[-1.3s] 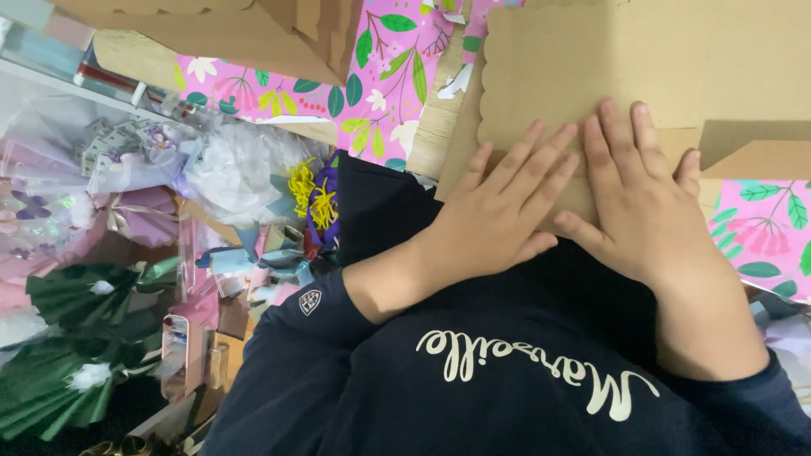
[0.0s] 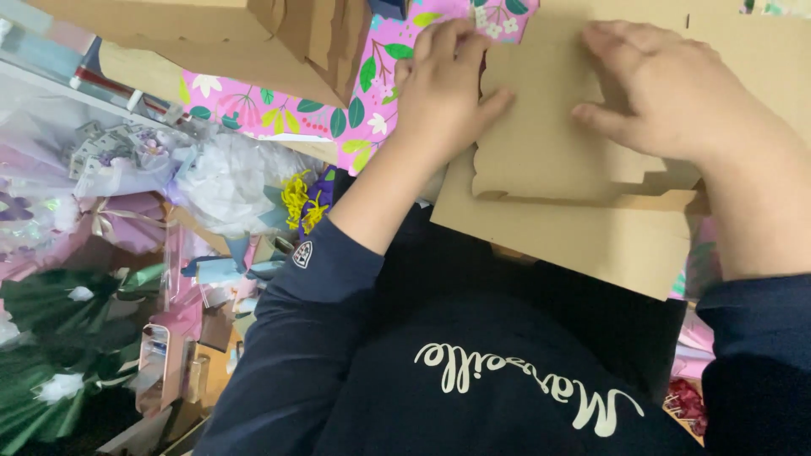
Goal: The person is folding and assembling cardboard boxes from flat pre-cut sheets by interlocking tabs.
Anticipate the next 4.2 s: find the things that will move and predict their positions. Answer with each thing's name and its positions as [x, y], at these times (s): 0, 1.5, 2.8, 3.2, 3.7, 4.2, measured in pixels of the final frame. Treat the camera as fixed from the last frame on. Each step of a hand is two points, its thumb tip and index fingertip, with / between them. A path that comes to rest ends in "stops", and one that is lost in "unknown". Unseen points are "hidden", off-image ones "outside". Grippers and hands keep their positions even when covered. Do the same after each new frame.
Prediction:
brown pre-cut cardboard box blank: [640, 127] [629, 143] [626, 150] [624, 151] [631, 156] [633, 157]
left hand: [507, 96]/[484, 48] [500, 104]/[512, 45] [499, 102]/[526, 84] [500, 102]/[525, 81] [509, 114]/[533, 104] [514, 141]/[513, 125]
right hand: [582, 112]/[593, 28] [583, 130]/[587, 48] [589, 106]/[591, 67] [587, 84]/[586, 63] [587, 111]/[585, 97] [636, 118]/[605, 84]

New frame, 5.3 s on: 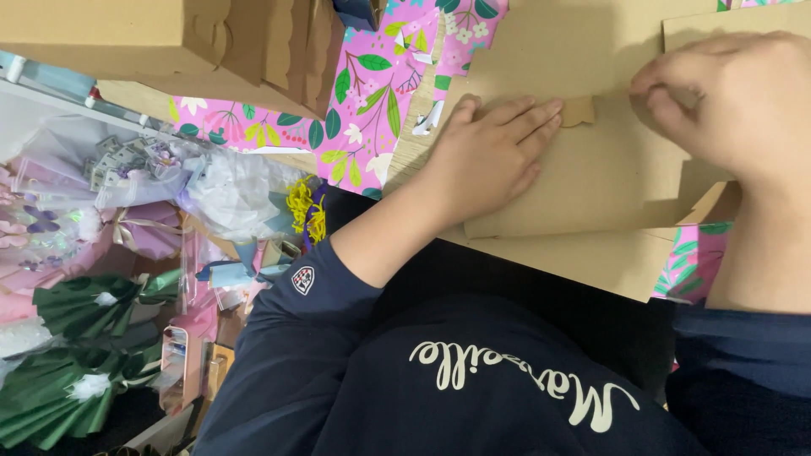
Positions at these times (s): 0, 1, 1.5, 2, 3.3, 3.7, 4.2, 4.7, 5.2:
brown pre-cut cardboard box blank: [627, 165] [544, 187] [525, 197] [521, 197] [519, 202] [529, 208] stops
left hand: [538, 164]/[558, 116] [407, 183]/[466, 125] [441, 189]/[491, 147] [462, 207]/[495, 156] [490, 209]/[510, 150] [541, 215]/[562, 160] [520, 194]/[592, 136] [519, 188]/[585, 152] [521, 198]/[583, 149]

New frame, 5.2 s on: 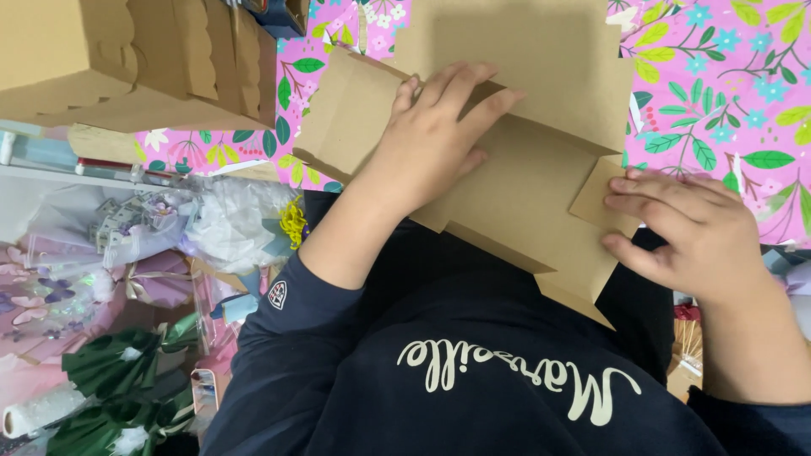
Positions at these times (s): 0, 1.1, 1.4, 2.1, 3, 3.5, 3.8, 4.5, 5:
brown pre-cut cardboard box blank: [482, 165] [454, 139] [452, 132] [460, 136] [441, 128] [441, 131] [437, 129] [431, 124] [429, 112]
left hand: [474, 158]/[513, 94] [477, 200]/[485, 210] [479, 203]/[486, 193] [546, 202]/[532, 210] [480, 203]/[481, 208] [506, 201]/[502, 231] [508, 203]/[495, 230] [498, 207]/[497, 235] [497, 211]/[496, 236]
right hand: [604, 230]/[614, 204] [622, 113]/[623, 90] [617, 118]/[602, 97] [643, 114]/[636, 74] [605, 220]/[615, 231] [538, 202]/[541, 208] [525, 205]/[525, 206] [570, 178]/[584, 202] [560, 185]/[549, 181]

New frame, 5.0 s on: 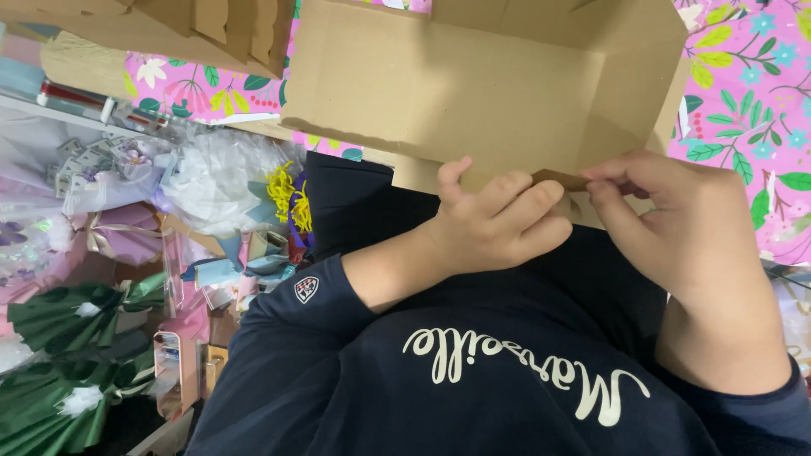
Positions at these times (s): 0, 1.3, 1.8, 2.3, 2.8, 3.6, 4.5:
left hand: [546, 202]/[537, 229] [540, 170]/[547, 200] [545, 160]/[550, 186] [546, 169]/[544, 165] [534, 148]/[560, 157] [561, 181]/[558, 162] [553, 195]/[561, 170]
right hand: [601, 183]/[591, 177] [583, 186]/[586, 178] [577, 181]/[576, 176] [581, 184]/[582, 174] [579, 187]/[581, 175] [575, 197]/[577, 179] [580, 186]/[598, 181]

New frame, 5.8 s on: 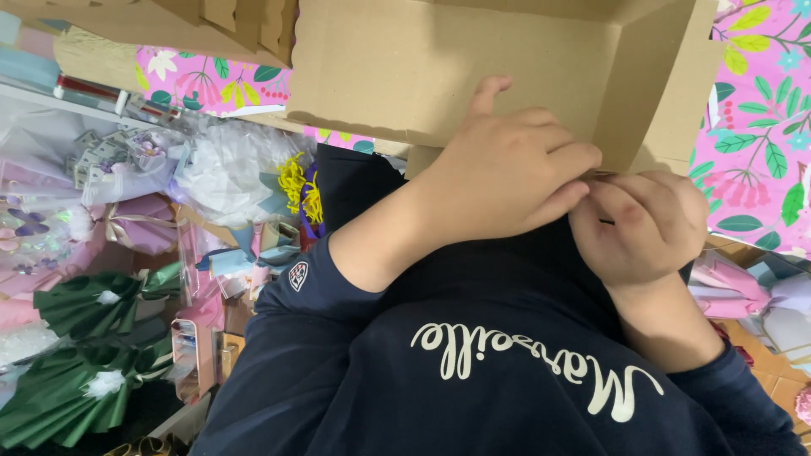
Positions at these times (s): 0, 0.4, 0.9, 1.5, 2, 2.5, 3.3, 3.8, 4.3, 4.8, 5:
left hand: [581, 182]/[575, 170] [570, 158]/[561, 171] [554, 158]/[560, 178] [573, 162]/[567, 179] [574, 158]/[561, 161] [586, 167]/[565, 168] [582, 167]/[563, 166] [583, 164]/[554, 166] [597, 151]/[581, 158] [554, 192]/[544, 183] [562, 183]/[548, 187]
right hand: [597, 171]/[590, 186] [596, 174]/[589, 184] [587, 176]/[592, 193] [605, 180]/[604, 193] [586, 184]/[613, 178] [620, 179]/[607, 186] [602, 177]/[597, 184] [592, 178]/[593, 179] [588, 179]/[596, 169] [577, 179]/[585, 185] [577, 173]/[589, 189]

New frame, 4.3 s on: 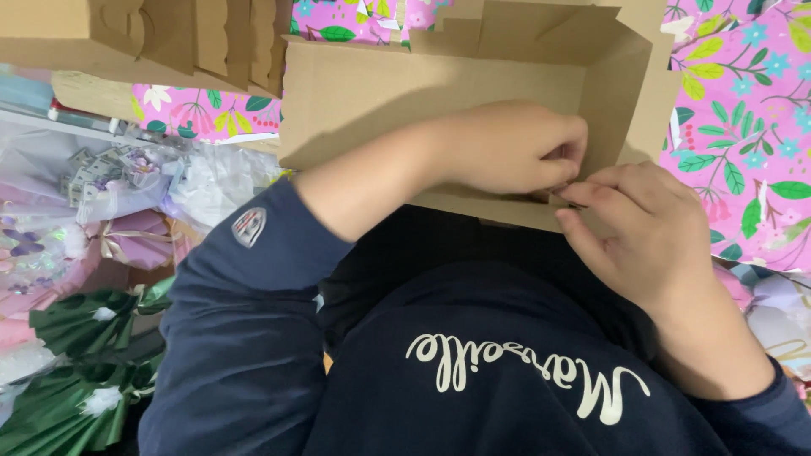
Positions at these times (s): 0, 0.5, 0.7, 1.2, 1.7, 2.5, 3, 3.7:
brown pre-cut cardboard box blank: [471, 111] [469, 118] [468, 120] [466, 126] [472, 129] stops
left hand: [568, 180]/[555, 184] [532, 215]/[522, 208] [538, 208]/[525, 213] [531, 202]/[553, 195] [534, 199]/[540, 206] [531, 195]/[536, 213] [550, 137]/[544, 124] [535, 22]/[547, 26]
right hand: [563, 203]/[569, 194] [552, 204]/[560, 209] [552, 199]/[564, 214] [564, 189]/[576, 211] [569, 189]/[572, 205] [568, 197]/[573, 206] [670, 57]/[672, 35] [610, 56]/[593, 50]

